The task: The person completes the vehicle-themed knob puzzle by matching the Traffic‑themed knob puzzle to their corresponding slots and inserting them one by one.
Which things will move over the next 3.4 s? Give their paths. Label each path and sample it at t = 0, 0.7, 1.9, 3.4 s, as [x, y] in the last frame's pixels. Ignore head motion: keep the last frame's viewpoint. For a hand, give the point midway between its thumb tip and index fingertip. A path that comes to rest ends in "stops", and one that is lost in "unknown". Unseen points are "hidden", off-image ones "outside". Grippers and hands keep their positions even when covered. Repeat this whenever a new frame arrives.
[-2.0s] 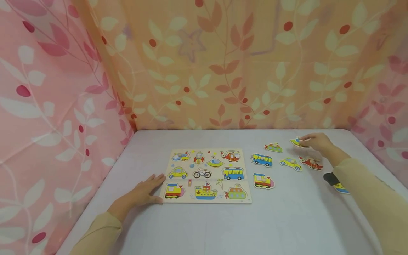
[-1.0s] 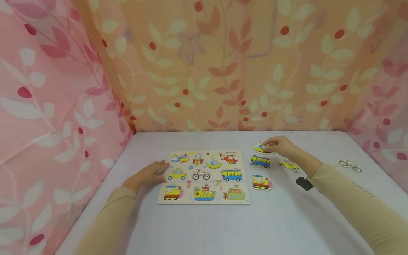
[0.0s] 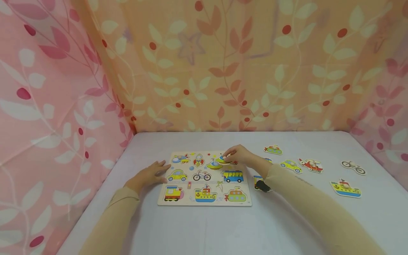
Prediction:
yellow and blue UFO puzzle piece: [222, 160] [215, 164] stops
right hand: [223, 159] [214, 165] [240, 153] [299, 156]

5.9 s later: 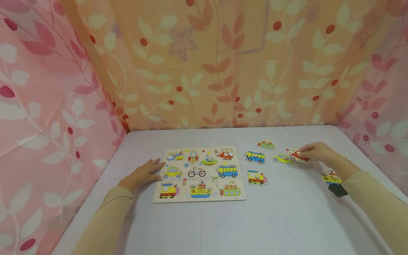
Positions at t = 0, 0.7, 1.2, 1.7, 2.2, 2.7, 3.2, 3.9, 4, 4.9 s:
red helicopter puzzle piece: hidden [280, 154] [269, 152] [263, 152] [253, 154] [246, 153] [239, 153] [227, 154] stops

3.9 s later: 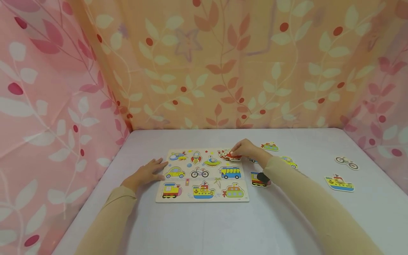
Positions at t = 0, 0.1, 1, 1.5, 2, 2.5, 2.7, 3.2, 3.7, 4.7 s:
yellow car puzzle piece: [289, 162] [289, 162] [289, 162] [289, 162] [289, 162] [289, 162] [289, 162] [288, 162] [288, 162] [273, 160]
right hand: [231, 154] [230, 154] [230, 152] [250, 149] [271, 152] [285, 155] [288, 156] [288, 161] [288, 163] [273, 160]

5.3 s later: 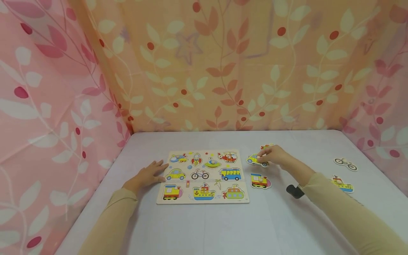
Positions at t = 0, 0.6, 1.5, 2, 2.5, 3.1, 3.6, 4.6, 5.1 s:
yellow car puzzle piece: [258, 160] [244, 159] [224, 166] [214, 166] [203, 166] [193, 171] [181, 173] [176, 174] [176, 174]
right hand: [257, 159] [243, 159] [223, 164] [213, 165] [202, 166] [191, 171] [180, 173] [176, 173] [198, 159]

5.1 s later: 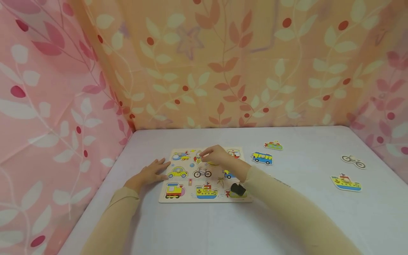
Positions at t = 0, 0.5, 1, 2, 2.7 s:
right hand: [200, 158] [228, 150] [247, 152] [285, 156] [313, 154]

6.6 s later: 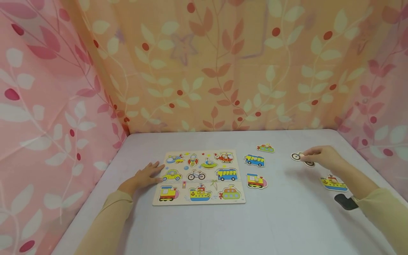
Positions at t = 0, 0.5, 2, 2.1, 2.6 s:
bicycle puzzle piece: [303, 159] [287, 161] [238, 167] [234, 168] [219, 169]
right hand: [302, 156] [284, 161] [236, 166] [232, 167] [217, 168]

